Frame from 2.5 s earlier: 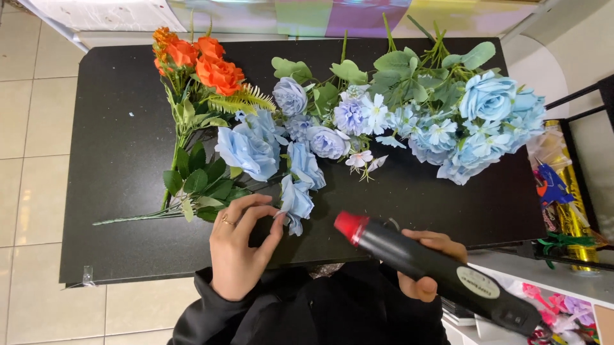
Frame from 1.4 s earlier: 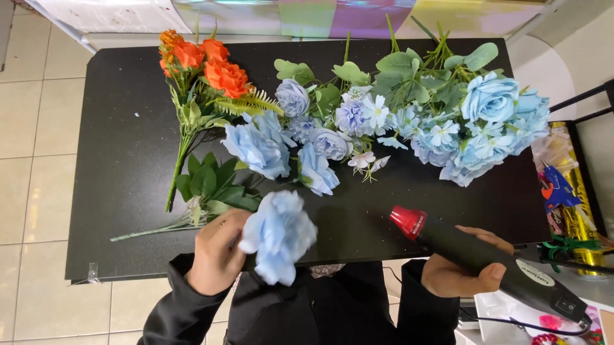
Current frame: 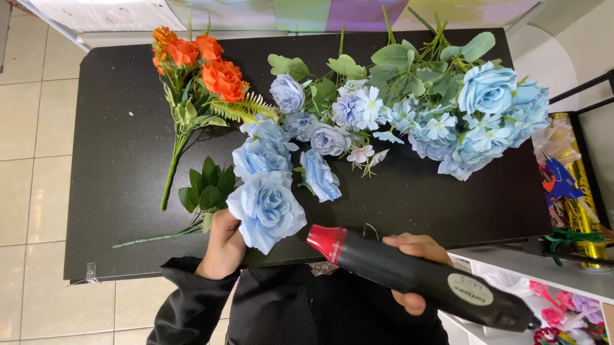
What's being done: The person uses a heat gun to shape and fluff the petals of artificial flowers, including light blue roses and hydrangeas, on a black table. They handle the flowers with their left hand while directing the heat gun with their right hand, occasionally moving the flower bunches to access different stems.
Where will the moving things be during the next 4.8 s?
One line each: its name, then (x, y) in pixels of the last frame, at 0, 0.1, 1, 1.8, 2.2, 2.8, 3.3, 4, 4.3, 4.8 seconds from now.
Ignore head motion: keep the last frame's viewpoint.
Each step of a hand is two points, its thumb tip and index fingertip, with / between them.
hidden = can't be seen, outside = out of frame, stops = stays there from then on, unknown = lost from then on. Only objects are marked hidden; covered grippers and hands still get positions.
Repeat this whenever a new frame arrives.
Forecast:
black heat gun with red nozzle: (420, 276) (422, 278) (439, 264) (450, 257) (446, 255) (443, 256) (436, 260) (400, 261) (400, 257) (402, 255)
left hand: (257, 217)/(266, 215) (256, 218)/(265, 216) (250, 218)/(256, 213) (282, 245)/(252, 193) (268, 237)/(258, 203) (279, 232)/(266, 202) (280, 232)/(268, 200) (279, 237)/(269, 201) (279, 240)/(271, 202) (277, 246)/(270, 206)
right hand: (408, 304)/(409, 246) (408, 301)/(412, 245) (439, 287)/(441, 240) (446, 266)/(448, 231) (441, 264)/(443, 228) (434, 265)/(437, 229) (426, 267)/(428, 231) (391, 280)/(388, 235) (389, 277)/(388, 233) (384, 271)/(387, 227)

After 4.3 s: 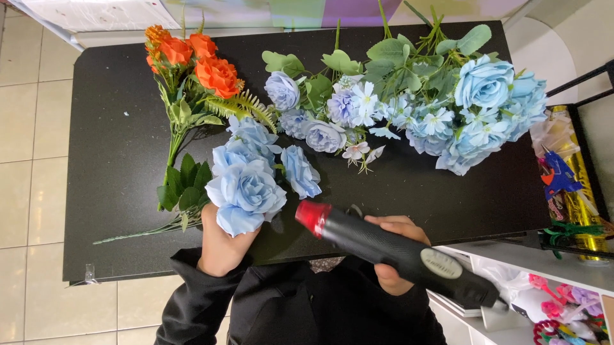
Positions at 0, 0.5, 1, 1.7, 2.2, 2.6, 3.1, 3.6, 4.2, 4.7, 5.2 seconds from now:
black heat gun with red nozzle: (398, 254) (400, 253) (464, 229) (450, 246) (436, 258) (507, 256) (478, 259) (493, 259) (457, 255) (440, 262) (488, 244)
light blue rose bunch with dark leaves: (234, 184) (237, 187) (241, 189) (242, 184) (246, 180) stops
left hand: (277, 239)/(268, 202) (275, 245)/(268, 206) (258, 230)/(266, 228) (312, 233)/(321, 201) (289, 223)/(289, 216) (313, 214)/(305, 206) (281, 217)/(282, 210) (309, 214)/(306, 208) (283, 226)/(280, 227) (283, 221)/(279, 222) (309, 243)/(304, 241)
right hand: (388, 275)/(386, 230) (382, 269)/(385, 224) (483, 238)/(456, 216) (458, 254)/(437, 223) (429, 269)/(419, 229) (529, 268)/(513, 253) (487, 272)/(462, 239) (507, 270)/(492, 250) (470, 279)/(442, 236) (443, 282)/(423, 240) (505, 240)/(483, 236)

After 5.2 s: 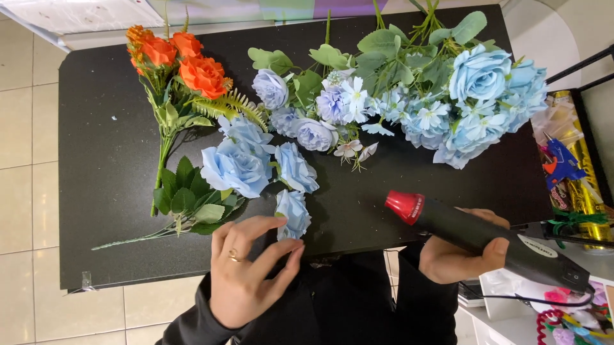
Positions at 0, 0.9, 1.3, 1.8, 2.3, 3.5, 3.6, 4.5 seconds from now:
black heat gun with red nozzle: (486, 241) (422, 259) (426, 253) (483, 246) (444, 267) (400, 296) (400, 294) (428, 241)
left hand: (301, 247)/(295, 245) (271, 223)/(268, 222) (268, 231)/(269, 225) (248, 239)/(252, 236) (246, 232)/(241, 241) (246, 223)/(249, 220) (246, 223)/(250, 219) (248, 223)/(253, 223)
right hand: (503, 237)/(481, 233) (414, 277)/(402, 229) (419, 273)/(404, 228) (503, 252)/(470, 237) (453, 299)/(434, 239) (383, 333)/(387, 265) (381, 329)/(388, 263) (449, 266)/(422, 220)

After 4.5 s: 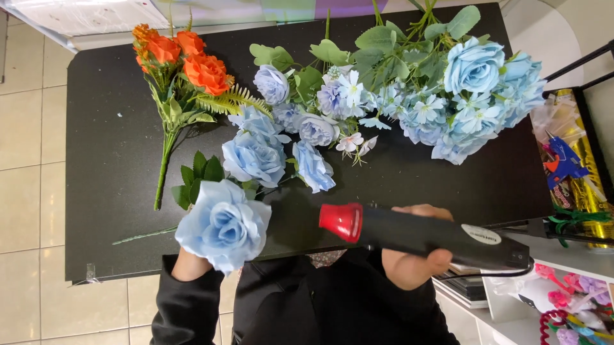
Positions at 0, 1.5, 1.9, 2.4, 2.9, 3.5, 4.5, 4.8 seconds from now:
black heat gun with red nozzle: (425, 237) (440, 247) (434, 251) (431, 251) (485, 240) (478, 237) (436, 263) (448, 261)
left hand: (249, 221)/(253, 221) (264, 232)/(260, 248) (257, 230)/(251, 250) (258, 233)/(254, 253) (279, 237)/(286, 231) (267, 205)/(287, 184) (272, 203)/(285, 189) (302, 216)/(284, 193)
right hand: (445, 261)/(419, 217) (450, 258)/(422, 224) (445, 267)/(412, 233) (438, 269)/(408, 232) (508, 251)/(476, 236) (504, 238)/(472, 227) (437, 287)/(426, 235) (456, 286)/(437, 236)

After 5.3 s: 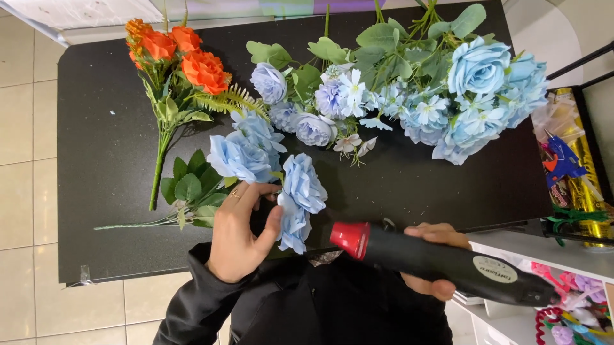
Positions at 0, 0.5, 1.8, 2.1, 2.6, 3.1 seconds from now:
black heat gun with red nozzle: (441, 264) (445, 264) (432, 257) (430, 259) (427, 257) (423, 250)
left hand: (282, 208)/(277, 196) (292, 216)/(261, 206) (262, 210)/(276, 191) (257, 198)/(269, 187) (257, 196)/(261, 195) (255, 196)/(257, 199)
right hand: (452, 290)/(433, 240) (454, 284)/(435, 236) (434, 280)/(416, 235) (424, 275)/(419, 230) (412, 268)/(413, 229) (410, 261)/(408, 225)

